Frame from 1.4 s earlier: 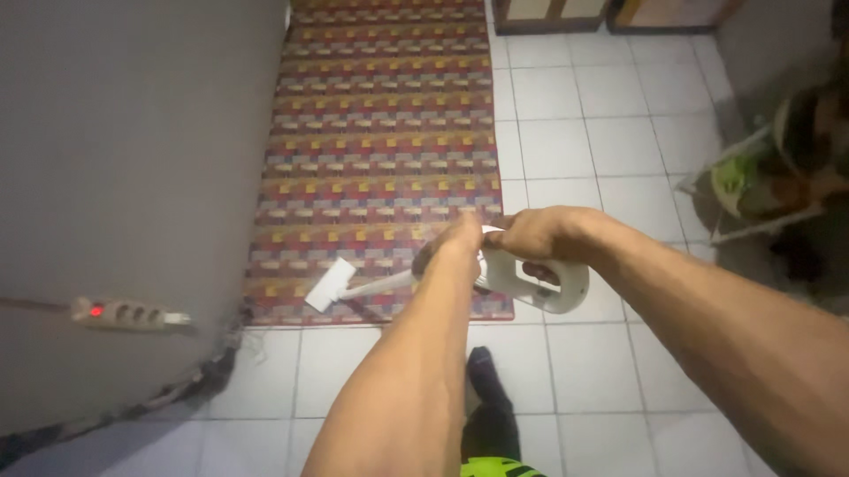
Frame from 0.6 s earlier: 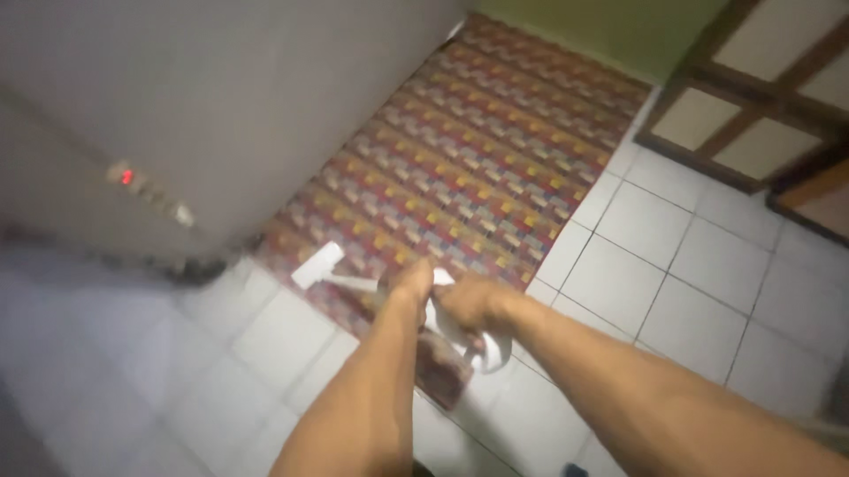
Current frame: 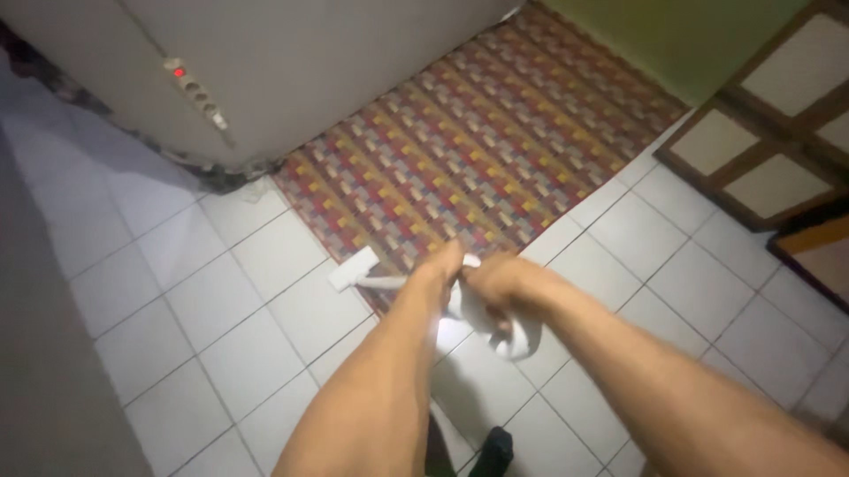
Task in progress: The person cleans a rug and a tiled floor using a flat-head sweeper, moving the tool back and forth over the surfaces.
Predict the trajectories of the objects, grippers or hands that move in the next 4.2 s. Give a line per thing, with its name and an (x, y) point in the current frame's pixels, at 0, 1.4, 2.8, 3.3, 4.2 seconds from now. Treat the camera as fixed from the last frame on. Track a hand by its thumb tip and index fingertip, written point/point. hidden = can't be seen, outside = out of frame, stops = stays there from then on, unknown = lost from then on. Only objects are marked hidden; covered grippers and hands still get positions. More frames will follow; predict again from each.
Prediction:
white stick vacuum sweeper with flat head: (414, 281) (405, 252) (386, 218) (417, 226) (464, 257)
left hand: (464, 239)/(475, 250) (450, 226)/(437, 239) (422, 208)/(395, 216) (452, 207)/(435, 226) (515, 236)/(499, 247)
right hand: (477, 294)/(473, 291) (461, 260)/(457, 261) (429, 230)/(446, 222) (459, 236)/(449, 221) (520, 286)/(509, 262)

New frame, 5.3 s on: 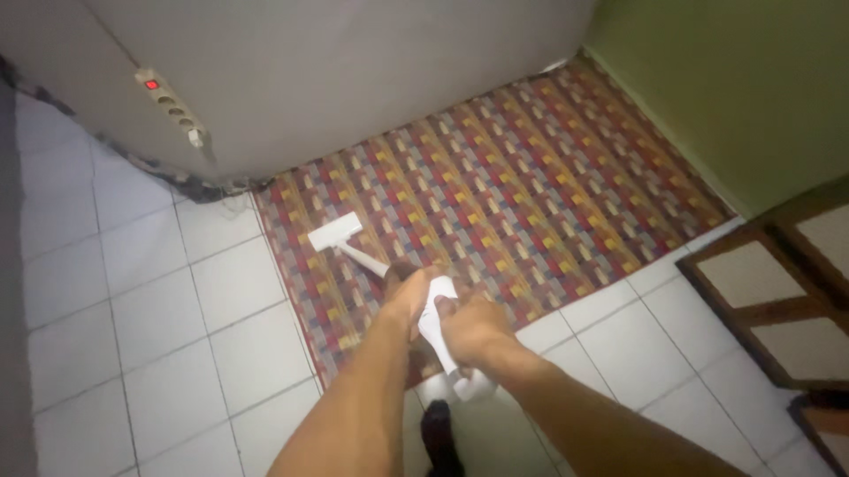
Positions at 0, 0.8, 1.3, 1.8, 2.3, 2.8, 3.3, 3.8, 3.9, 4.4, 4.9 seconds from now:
white stick vacuum sweeper with flat head: (401, 276) (475, 376) (435, 273) (421, 221) (487, 276) (557, 345) (507, 276) (475, 201) (478, 206) (569, 235) (655, 279)
left hand: (442, 264)/(416, 264) (512, 316)/(524, 337) (467, 272)/(446, 273) (460, 210)/(436, 217) (524, 263)/(518, 272) (596, 297)/(601, 306) (556, 273)/(524, 275) (511, 194)/(467, 211) (515, 202)/(473, 213) (610, 225)/(579, 232) (679, 259)/(682, 278)
right hand: (440, 296)/(460, 278) (535, 367)/(526, 387) (485, 299)/(490, 286) (464, 245)/(482, 237) (548, 274)/(546, 299) (654, 333)/(642, 361) (568, 297)/(570, 298) (527, 217)/(539, 214) (528, 224)/(541, 222) (625, 253)/(629, 260) (742, 299)/(717, 293)

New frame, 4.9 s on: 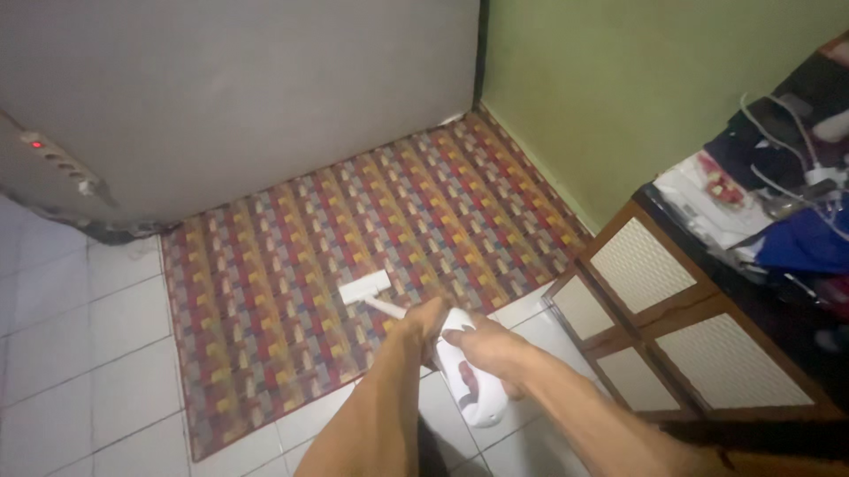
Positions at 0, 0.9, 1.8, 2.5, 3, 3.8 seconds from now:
white stick vacuum sweeper with flat head: (417, 318) (355, 227) (423, 285) (436, 280) (386, 216) (410, 227)
left hand: (456, 301)/(466, 318) (382, 228)/(376, 235) (462, 254)/(472, 272) (473, 263)/(476, 276) (418, 206)/(411, 221) (447, 211)/(447, 231)
right hand: (447, 334)/(447, 329) (372, 251)/(395, 227) (464, 282)/(464, 291) (478, 286)/(476, 293) (415, 232)/(428, 219) (446, 233)/(453, 240)

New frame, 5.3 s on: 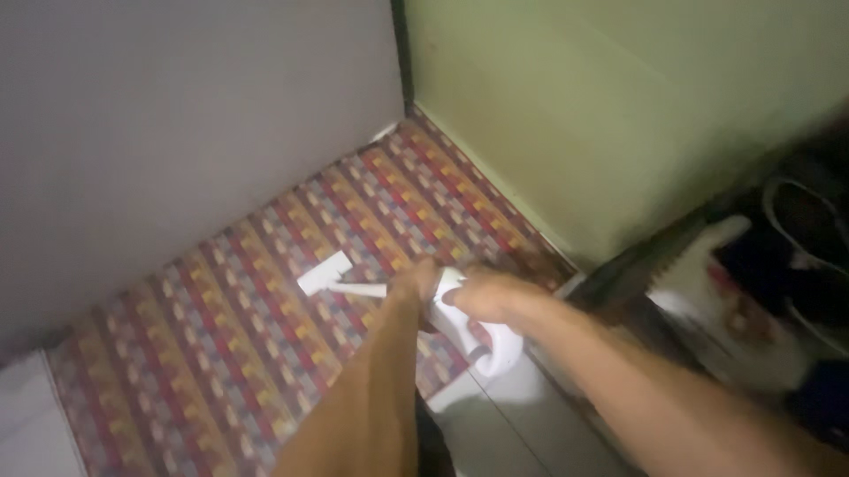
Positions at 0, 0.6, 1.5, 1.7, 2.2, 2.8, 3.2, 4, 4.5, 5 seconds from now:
white stick vacuum sweeper with flat head: (403, 290) (371, 210) (446, 336) (456, 348) (439, 275) (430, 259) (374, 344) (405, 321) (468, 266) (446, 270)
left hand: (439, 251)/(431, 251) (412, 194)/(403, 191) (537, 331)/(517, 335) (553, 362)/(530, 361) (489, 319)/(479, 292) (468, 289)/(459, 285) (425, 373)/(425, 377) (432, 359)/(430, 363) (476, 305)/(472, 306) (465, 308)/(463, 309)
right hand: (449, 296)/(460, 287) (411, 211)/(425, 198) (509, 363)/(517, 377) (515, 380)/(516, 395) (452, 318)/(474, 311) (420, 302)/(438, 315) (356, 396)/(351, 395) (384, 369)/(415, 385) (439, 297)/(468, 322) (424, 294)/(440, 312)

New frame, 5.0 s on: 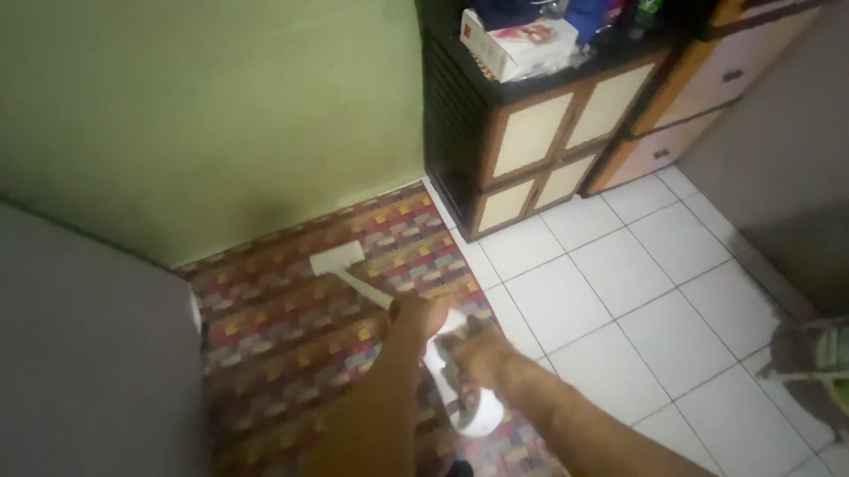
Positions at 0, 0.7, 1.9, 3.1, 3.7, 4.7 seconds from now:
white stick vacuum sweeper with flat head: (402, 310) outside (338, 304) outside (259, 381) outside
left hand: (435, 309)/(432, 312) (541, 447)/(522, 444) (380, 287)/(370, 300) outside (309, 369)/(300, 375) outside
right hand: (442, 332)/(457, 325) outside (367, 335)/(388, 315) outside (285, 423)/(316, 401) outside

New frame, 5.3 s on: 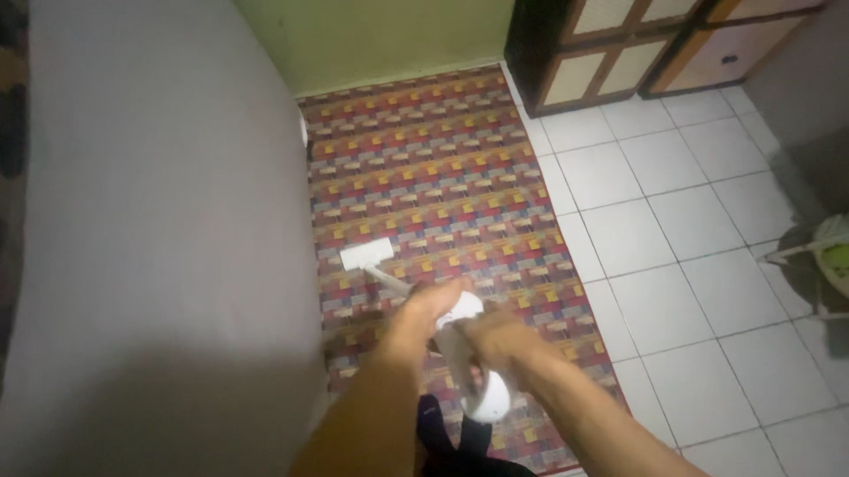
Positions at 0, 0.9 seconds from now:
white stick vacuum sweeper with flat head: (423, 298) (426, 349)
left hand: (468, 285)/(465, 300) (451, 301)/(449, 330)
right hand: (460, 317)/(465, 324) (434, 349)/(448, 345)

